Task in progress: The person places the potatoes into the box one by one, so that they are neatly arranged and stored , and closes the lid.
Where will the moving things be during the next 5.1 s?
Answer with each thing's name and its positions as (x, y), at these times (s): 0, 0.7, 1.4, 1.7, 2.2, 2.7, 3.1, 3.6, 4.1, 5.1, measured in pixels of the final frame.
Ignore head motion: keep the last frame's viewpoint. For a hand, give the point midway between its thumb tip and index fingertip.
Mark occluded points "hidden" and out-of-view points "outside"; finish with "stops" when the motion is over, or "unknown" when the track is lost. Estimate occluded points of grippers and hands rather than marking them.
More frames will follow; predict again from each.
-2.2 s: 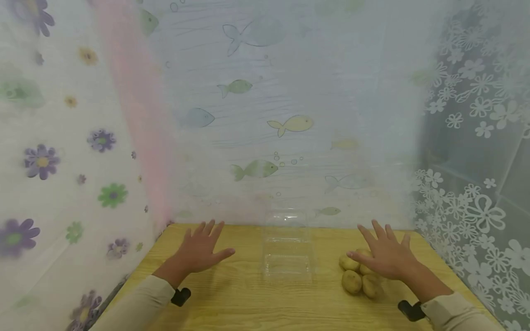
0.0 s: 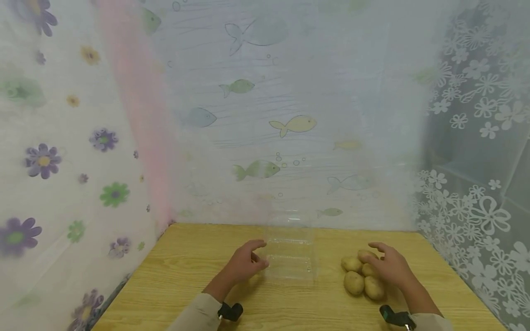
clear plastic hinged box: (290, 256) (290, 264) (290, 272) (291, 273) (291, 273) (291, 272) (294, 282) stops
small round potato: (369, 270) (369, 270) (370, 271) (371, 271) (371, 271) (372, 270) (371, 266) (375, 265) (370, 261) (357, 257)
left hand: (265, 252) (266, 265) (265, 272) (266, 273) (267, 275) (268, 279) (268, 278) (269, 280) (270, 281) (276, 291)
right hand: (363, 248) (370, 253) (370, 265) (371, 266) (370, 266) (371, 265) (371, 263) (371, 261) (366, 256) (348, 252)

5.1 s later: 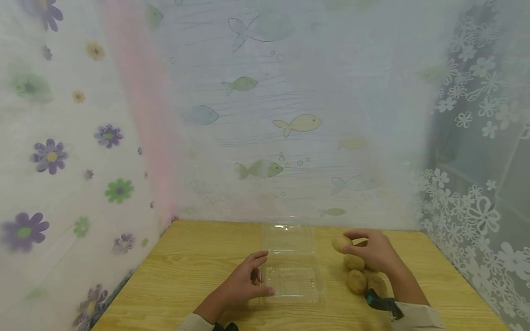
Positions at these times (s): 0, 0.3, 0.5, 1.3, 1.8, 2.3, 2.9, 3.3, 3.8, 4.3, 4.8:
small round potato: (342, 244) (338, 244) (332, 246) (308, 257) (298, 262) (292, 269) (282, 272) (280, 274) stops
right hand: (339, 240) (335, 241) (329, 242) (304, 254) (293, 261) (288, 268) (280, 270) stops

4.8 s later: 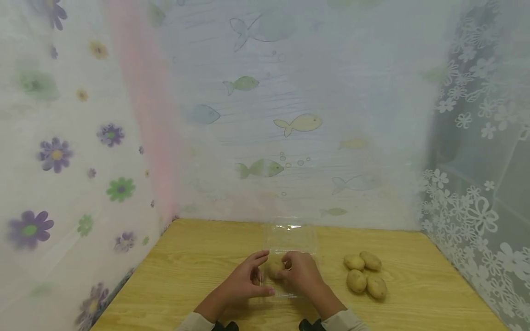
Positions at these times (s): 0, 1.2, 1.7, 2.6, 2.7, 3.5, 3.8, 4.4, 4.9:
right hand: (277, 269) (278, 267) (287, 260) (342, 260) (348, 261) (372, 268) (372, 272) (374, 280) (374, 281)

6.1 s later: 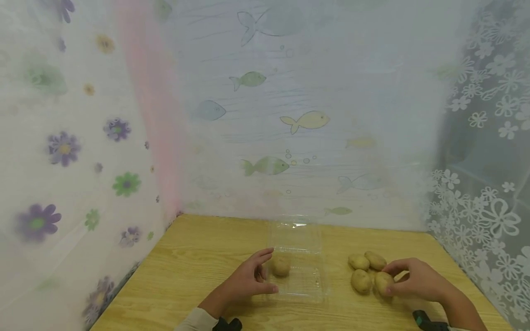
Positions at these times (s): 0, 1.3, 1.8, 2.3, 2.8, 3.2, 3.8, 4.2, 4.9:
large oval potato: (384, 284) (363, 261) (354, 251) (345, 250) (336, 249) (330, 251) (322, 256) (315, 260) (305, 265)
right hand: (381, 279) (360, 256) (351, 247) (341, 247) (333, 247) (326, 249) (317, 256) (309, 259) (301, 266)

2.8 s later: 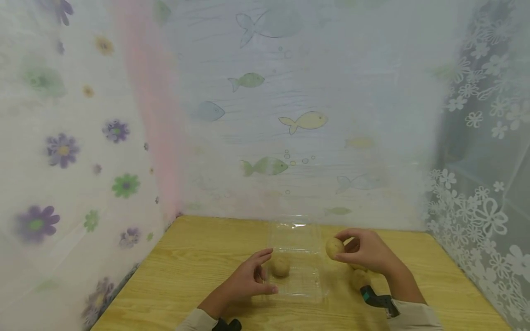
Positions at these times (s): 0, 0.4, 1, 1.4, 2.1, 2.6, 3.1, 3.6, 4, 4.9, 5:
large oval potato: (335, 249) (329, 250) (321, 256) (314, 260) (305, 265) (302, 267) (299, 268) stops
right hand: (332, 247) (326, 249) (316, 256) (308, 259) (300, 266) (297, 268) stops

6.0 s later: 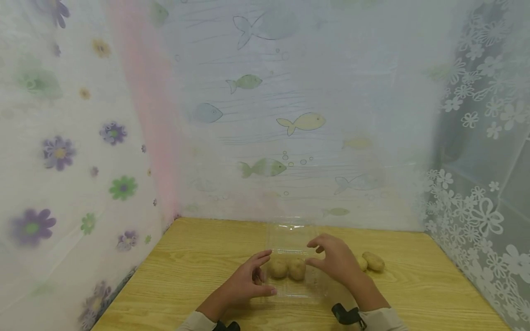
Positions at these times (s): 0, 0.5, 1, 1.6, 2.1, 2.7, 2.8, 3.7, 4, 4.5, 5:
right hand: (303, 254) (307, 253) (318, 247) (337, 241) (350, 241) (361, 247) (363, 247) (366, 256) stops

